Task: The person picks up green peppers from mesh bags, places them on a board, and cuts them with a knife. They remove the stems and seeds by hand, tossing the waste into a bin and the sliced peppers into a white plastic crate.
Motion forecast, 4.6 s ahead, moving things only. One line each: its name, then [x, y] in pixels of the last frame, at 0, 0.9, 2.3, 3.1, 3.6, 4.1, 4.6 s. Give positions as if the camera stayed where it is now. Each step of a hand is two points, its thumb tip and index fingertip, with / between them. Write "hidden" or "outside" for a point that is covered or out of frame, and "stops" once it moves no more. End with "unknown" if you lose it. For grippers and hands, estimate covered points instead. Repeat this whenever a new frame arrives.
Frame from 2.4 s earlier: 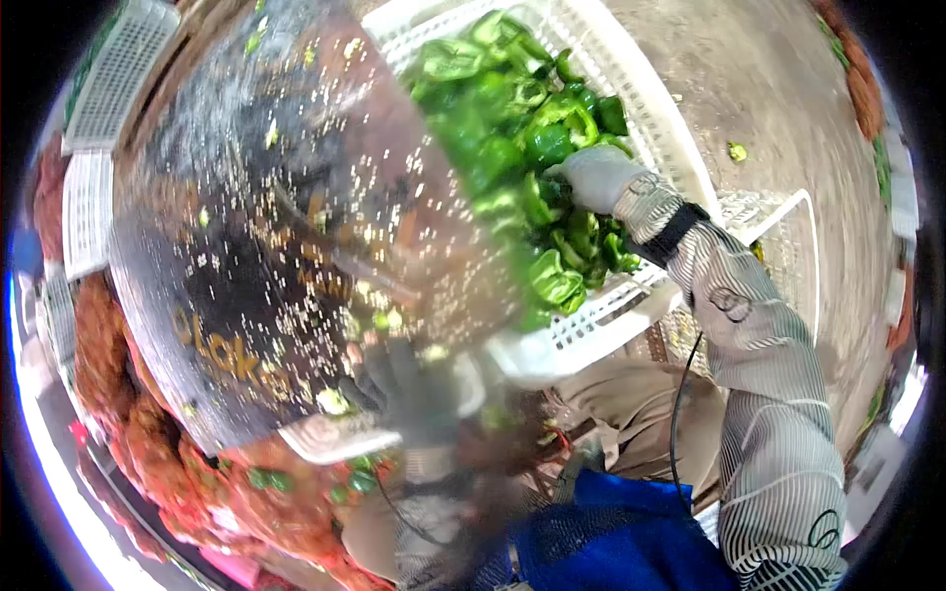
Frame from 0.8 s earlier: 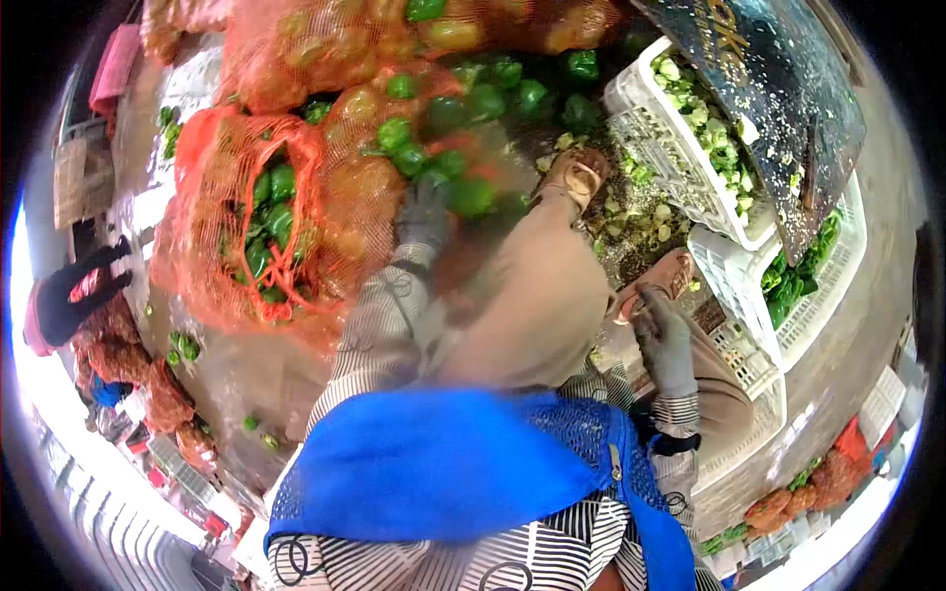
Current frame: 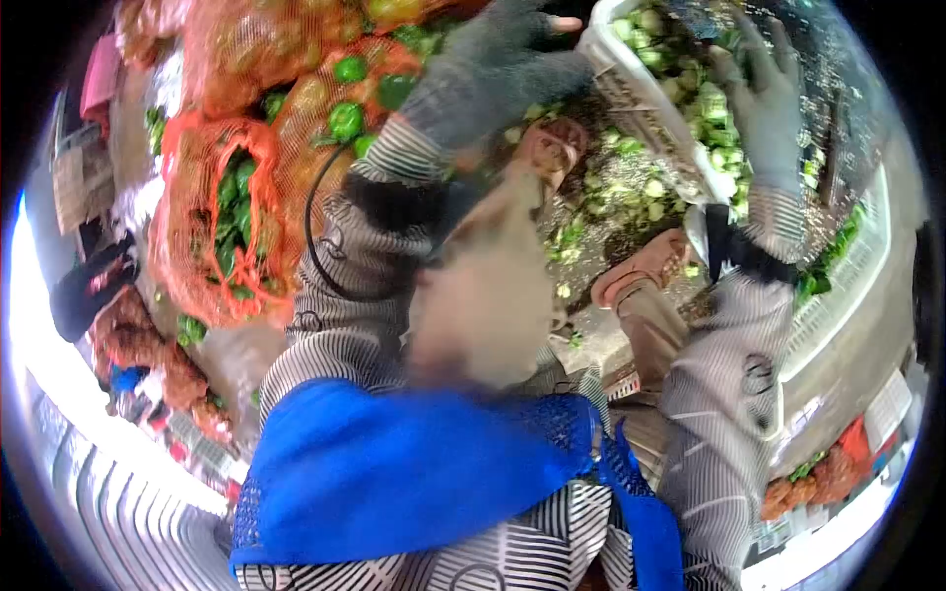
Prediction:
green bell pepper: hidden [804, 70] [822, 117] stops
green bell pepper: hidden hidden [503, 50] [791, 30] stops
left hand: [584, 69]/outside [511, 203]/[504, 174] [528, 63]/[516, 1] unknown
right hand: [717, 48]/[735, 5] [787, 62]/[819, 44] [775, 37]/[783, 17] unknown

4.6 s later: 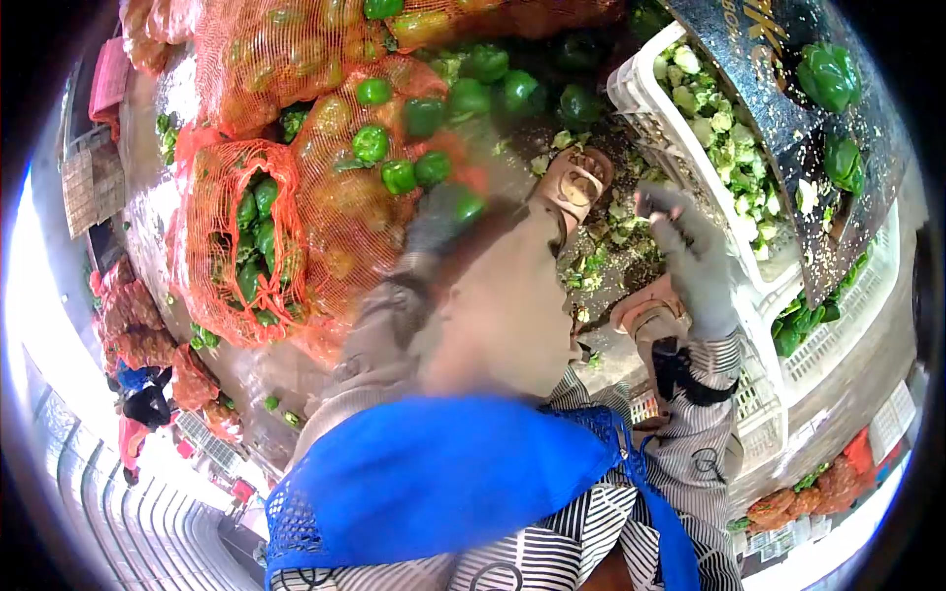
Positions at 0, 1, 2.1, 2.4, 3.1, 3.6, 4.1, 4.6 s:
green bell pepper: hidden hidden [380, 129] outside hidden hidden outside outside
green bell pepper: hidden hidden [576, 82] hidden hidden hidden [798, 2] [798, 2]
long green bell pepper: hidden hidden [419, 168] [718, 35] outside stops
left hand: [465, 205]/[455, 175] [507, 55]/[512, 66] [433, 98]/[448, 92] unknown
right hand: [659, 212]/[650, 182] [569, 116]/[590, 91] [581, 107]/[601, 76] unknown

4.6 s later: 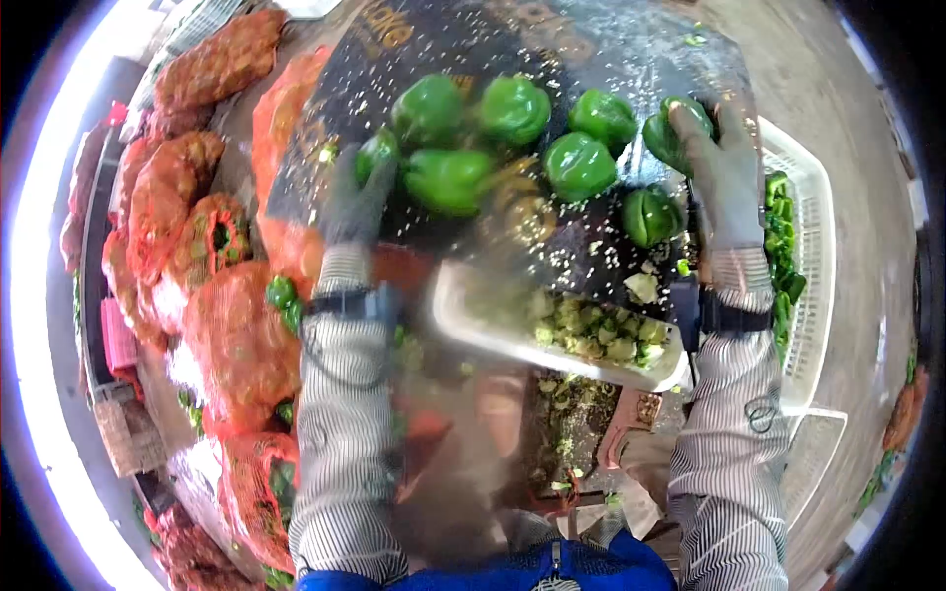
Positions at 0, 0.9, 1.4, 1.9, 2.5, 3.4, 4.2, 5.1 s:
dark green bell pepper: [676, 133] [654, 139] stops
green bell pepper with stem: hidden hidden [497, 413] [735, 235] [681, 197] [696, 201] stops
left hand: [388, 156]/[344, 140] [402, 336]/[377, 312] [433, 339]/[425, 325] [422, 321]/[428, 317] [428, 337]/[416, 311] [331, 319]/[308, 292] [437, 410]/[430, 387] [513, 197]/[472, 139]
right hand: [674, 108]/[693, 99] [482, 412]/[473, 398] [509, 389]/[489, 391] [742, 237]/[749, 203] [715, 206]/[722, 171] [700, 248]/[711, 224] [436, 408]/[438, 386] [601, 226]/[614, 177]

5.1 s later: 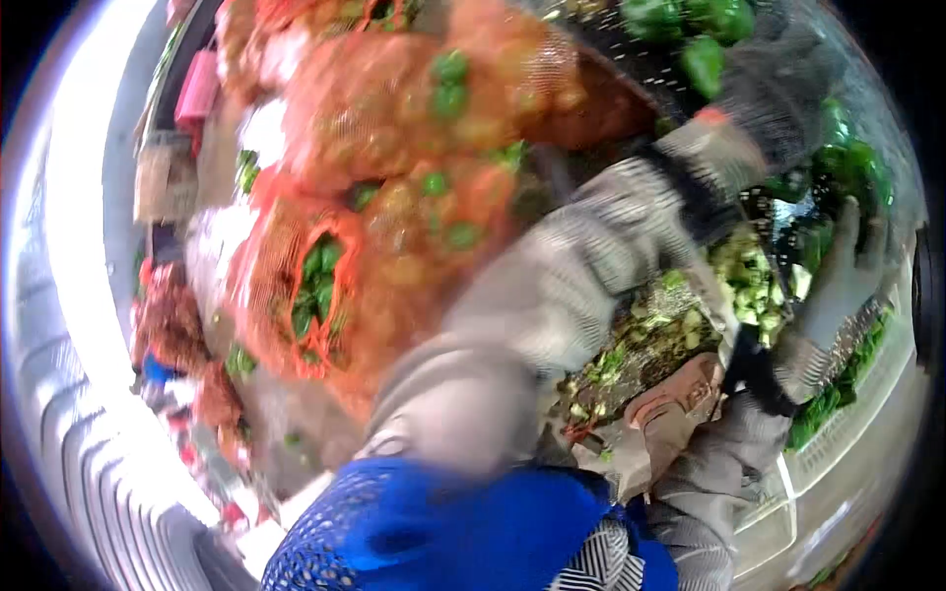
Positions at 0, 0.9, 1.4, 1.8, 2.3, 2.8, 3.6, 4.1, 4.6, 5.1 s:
green bell pepper: [824, 247] [824, 247] [824, 247] [829, 261] [861, 334] [831, 344] [813, 302] [818, 325] [828, 365] [816, 365]
light green bell pepper: [860, 174] [841, 199] stops
left hand: [832, 135]/[837, 81] [411, 402]/[395, 371] [833, 315]/[867, 246] [844, 316]/[859, 234] [857, 395]/[913, 316] unknown
right hand: [836, 209]/[861, 187] [834, 288]/[852, 265] [835, 315]/[848, 295] [827, 356]/[851, 332] [885, 402]/[893, 352] [840, 409]/[859, 357] [801, 431]/[850, 399] [808, 438]/[820, 389] [809, 466]/[837, 416] [879, 464]/[888, 463]

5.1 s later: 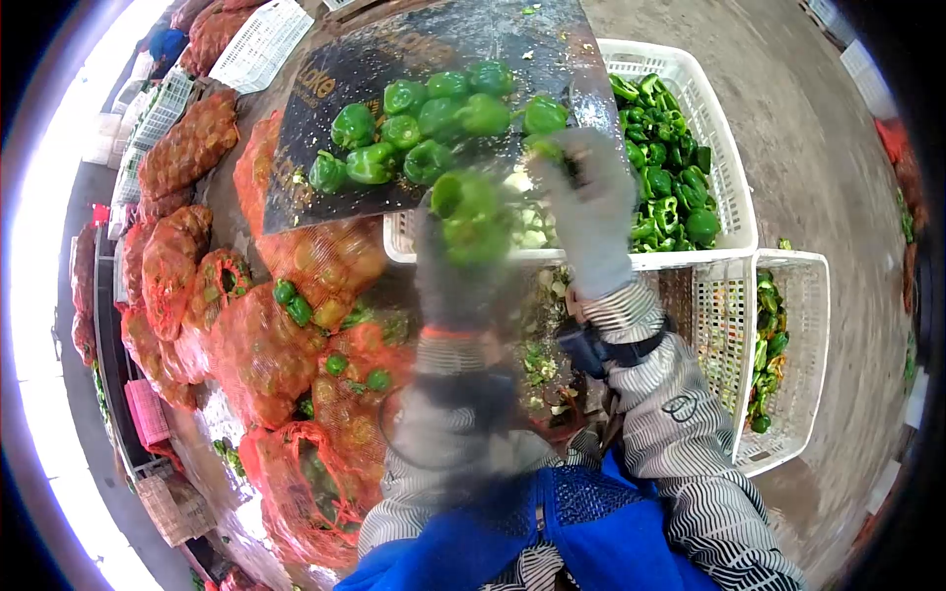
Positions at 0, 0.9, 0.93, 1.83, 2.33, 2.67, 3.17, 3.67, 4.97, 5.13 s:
knife with brown handle: [574, 142] [574, 142] [574, 142] [574, 142] [574, 142] [574, 142] [574, 142] [574, 142] [512, 206] [509, 208]
green bell pepper: [471, 216] [475, 206] [472, 207] [495, 225] [546, 204] [579, 199] hidden hidden hidden hidden
green bell pepper: [427, 163] [427, 163] [427, 163] [427, 163] [427, 163] [427, 163] [427, 163] [427, 163] [472, 171] [474, 173]
left hand: [431, 202]/[450, 176] [488, 205]/[445, 164] [483, 205]/[440, 165] [472, 218]/[494, 181] [545, 242]/[531, 172] [594, 264]/[609, 196] [526, 199]/[491, 143] [536, 207]/[499, 152] [457, 173]/[442, 155] [459, 169]/[444, 157]
right hand: [538, 161]/[547, 146] [492, 255]/[495, 225] [494, 251]/[497, 225] [515, 192]/[497, 168] [583, 160]/[572, 144] [610, 163]/[600, 141] [542, 230]/[534, 208] [559, 215]/[554, 170] [503, 209]/[512, 181] [503, 208]/[508, 185]

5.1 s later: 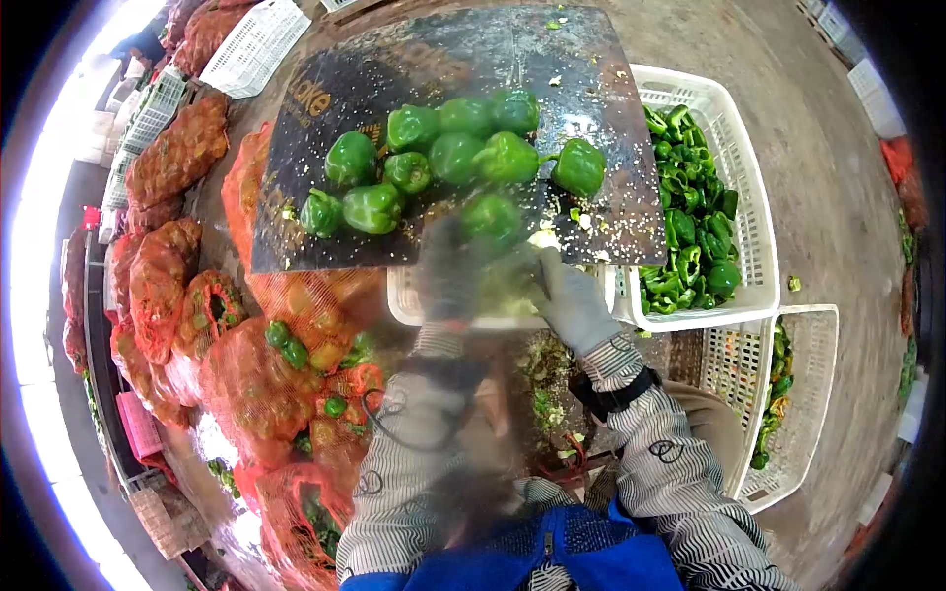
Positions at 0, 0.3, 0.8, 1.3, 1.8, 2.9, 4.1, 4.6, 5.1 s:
knife with brown handle: [529, 263] [569, 240] [630, 204] [606, 177] [614, 230] [564, 185] [558, 120] [544, 133] hidden
green bell pepper with stem: [579, 168] [579, 168] [579, 168] [580, 160] [592, 167] [596, 151] stops
light green bell pepper: [506, 158] [506, 158] [506, 158] [506, 158] [506, 158] [514, 144] [522, 133] stops
green bell pepper: [491, 222] [489, 221] [526, 200] [455, 215] [455, 215] [455, 215] [455, 215] hidden hidden
left hand: [483, 236]/[465, 217] [479, 230]/[454, 211] [549, 165]/[524, 132] [597, 172]/[566, 150] [600, 169]/[577, 133] [522, 145]/[510, 129] [512, 111]/[501, 86] [457, 120]/[449, 103] [449, 156]/[441, 135]
right hand: [533, 286]/[540, 257] [518, 287]/[528, 258] [633, 233]/[639, 215] [622, 206]/[630, 191] [614, 256]/[620, 232] [563, 212]/[577, 203] [584, 126]/[571, 109] [555, 148]/[558, 127] [479, 199]/[495, 187]

